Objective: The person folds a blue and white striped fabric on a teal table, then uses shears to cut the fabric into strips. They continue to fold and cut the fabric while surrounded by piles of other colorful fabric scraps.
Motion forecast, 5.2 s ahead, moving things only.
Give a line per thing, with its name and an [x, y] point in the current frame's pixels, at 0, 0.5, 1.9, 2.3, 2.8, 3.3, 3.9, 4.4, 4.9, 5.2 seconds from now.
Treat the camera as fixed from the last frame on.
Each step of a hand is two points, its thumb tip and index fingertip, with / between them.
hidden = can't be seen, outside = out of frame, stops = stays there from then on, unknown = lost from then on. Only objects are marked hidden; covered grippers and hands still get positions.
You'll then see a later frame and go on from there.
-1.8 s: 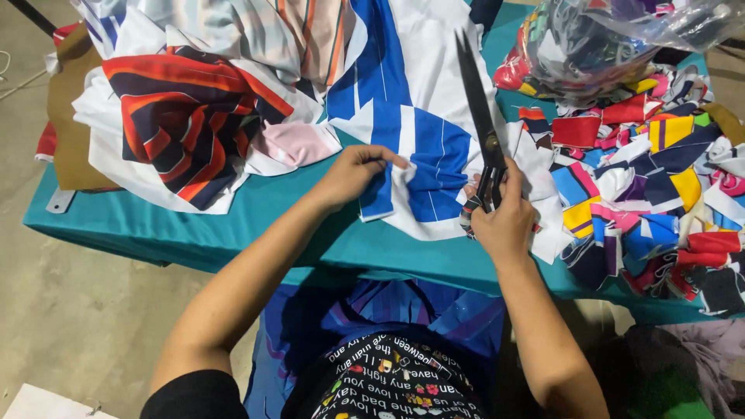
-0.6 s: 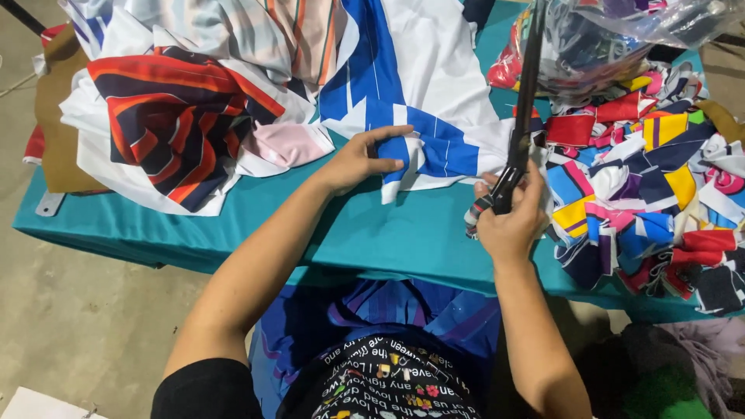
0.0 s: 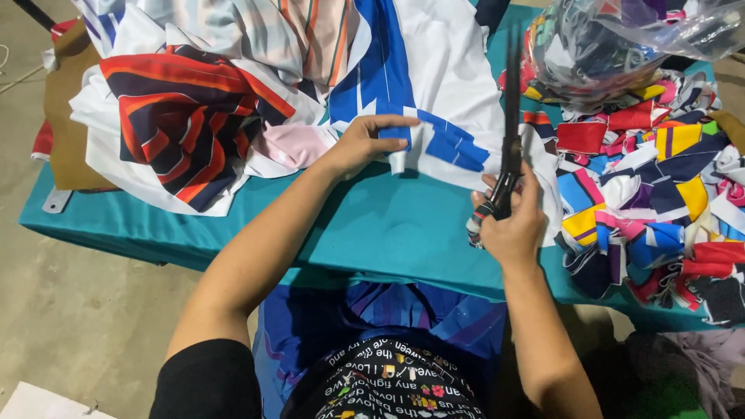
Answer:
large black shears: [511, 151] [445, 226] [423, 206] [423, 206] [427, 227] [467, 132] [556, 78] [478, 92] [463, 105] [471, 99]
left hand: [408, 143]/[419, 120] [398, 143]/[404, 110] [409, 151]/[407, 90] [413, 159]/[411, 93] [391, 108]/[404, 95] [407, 143]/[426, 125] [407, 157]/[425, 120] [417, 162]/[429, 125] [403, 94]/[384, 73] [398, 70]/[397, 69]
right hand: [476, 192]/[519, 161] [459, 267]/[436, 238] [417, 241]/[410, 225] [415, 239]/[410, 222] [428, 273]/[426, 241] [441, 185]/[476, 132] [520, 121]/[553, 71] [457, 140]/[489, 108] [468, 165]/[469, 114] [466, 161]/[481, 111]

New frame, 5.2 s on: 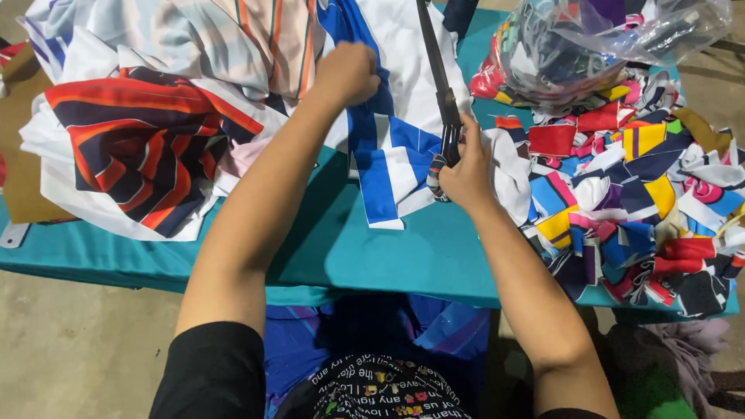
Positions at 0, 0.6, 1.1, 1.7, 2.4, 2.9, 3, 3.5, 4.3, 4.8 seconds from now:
large black shears: [447, 105] [456, 103] [487, 95] [473, 99] [460, 98] [472, 97] [468, 95] [460, 113] [449, 145] [463, 201]
blue and white striped fabric: [405, 114] [409, 119] [415, 119] [412, 116] [410, 113] [408, 106] [405, 105] [409, 103] [415, 100] [419, 103]
left hand: [373, 77]/[372, 76] [381, 26]/[369, 17] [350, 75]/[361, 64] [380, 125]/[375, 120] [402, 138]/[374, 87] [386, 139]/[399, 146] [386, 136]/[406, 145] [395, 124]/[407, 124] [385, 119]/[389, 86] [386, 117]/[386, 79]
right hand: [446, 167]/[457, 117] [445, 158]/[464, 114] [455, 151]/[487, 111] [450, 151]/[475, 105] [441, 143]/[473, 108] [440, 142]/[477, 109] [440, 143]/[480, 106] [431, 165]/[449, 129] [494, 160]/[457, 206] [513, 233]/[472, 251]

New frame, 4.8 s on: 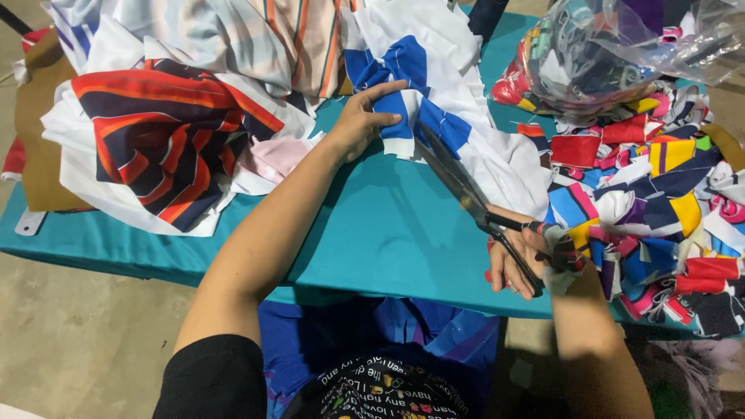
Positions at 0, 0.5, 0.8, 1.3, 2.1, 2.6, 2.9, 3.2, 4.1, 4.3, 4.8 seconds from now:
large black shears: [475, 207] [446, 192] [424, 184] [418, 182] stops
right hand: [526, 242]/[482, 258] [486, 204]/[439, 237] [436, 216]/[405, 195] [417, 210]/[404, 196] [409, 214]/[404, 203] [405, 216]/[404, 202] [407, 218]/[404, 202] [413, 216]/[408, 202] [408, 218]/[407, 202] stops

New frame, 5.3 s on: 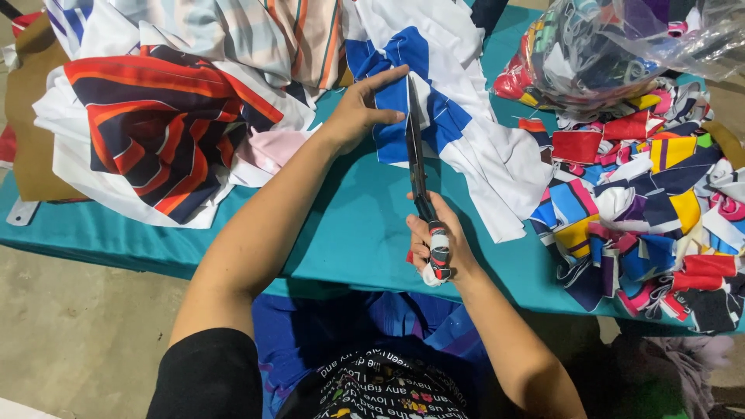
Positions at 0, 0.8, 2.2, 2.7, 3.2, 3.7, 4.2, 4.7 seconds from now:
left hand: [402, 120]/[407, 70] [405, 125]/[404, 68] [403, 100]/[405, 67] [410, 126]/[407, 64] [411, 127]/[404, 67] [405, 111]/[408, 67] [399, 94]/[406, 69] [392, 106]/[398, 63]
right hand: [408, 215]/[408, 200] [403, 213]/[405, 200] [402, 220]/[405, 201] [408, 220]/[410, 200] [407, 216]/[407, 200] [401, 222]/[404, 201] [402, 230]/[403, 197] [419, 223]/[398, 194]

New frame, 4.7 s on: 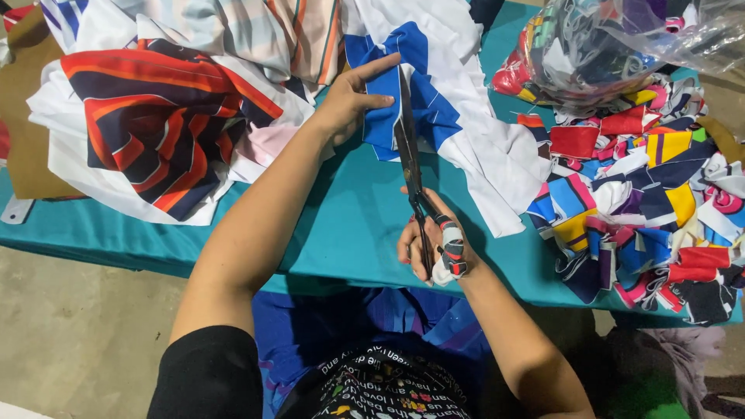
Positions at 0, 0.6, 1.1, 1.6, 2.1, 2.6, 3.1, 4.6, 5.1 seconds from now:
left hand: [392, 101]/[398, 57] [408, 120]/[406, 59] [406, 121]/[406, 60] [404, 126]/[405, 60] [401, 106]/[404, 57] [412, 119]/[409, 61] [410, 121]/[405, 58] [404, 113]/[404, 59] [409, 118]/[405, 61]

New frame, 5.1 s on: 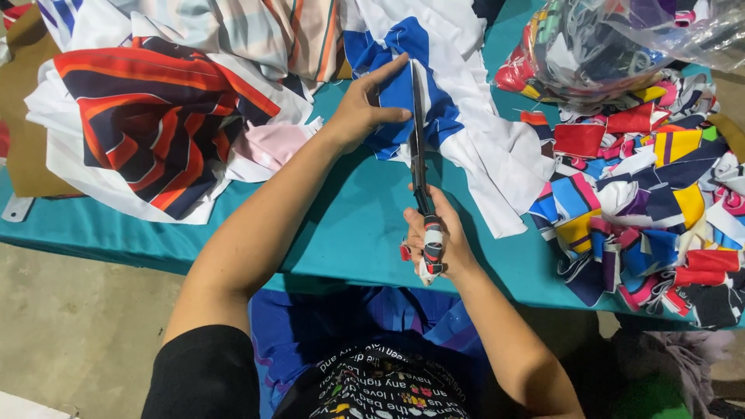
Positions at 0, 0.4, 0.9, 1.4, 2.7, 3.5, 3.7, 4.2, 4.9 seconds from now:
left hand: [409, 116]/[405, 57] [405, 108]/[405, 57] [401, 93]/[402, 59] [405, 112]/[404, 57] [408, 120]/[407, 55] [407, 115]/[408, 56] [408, 121]/[408, 57] [404, 110]/[406, 58] [388, 82]/[399, 61]

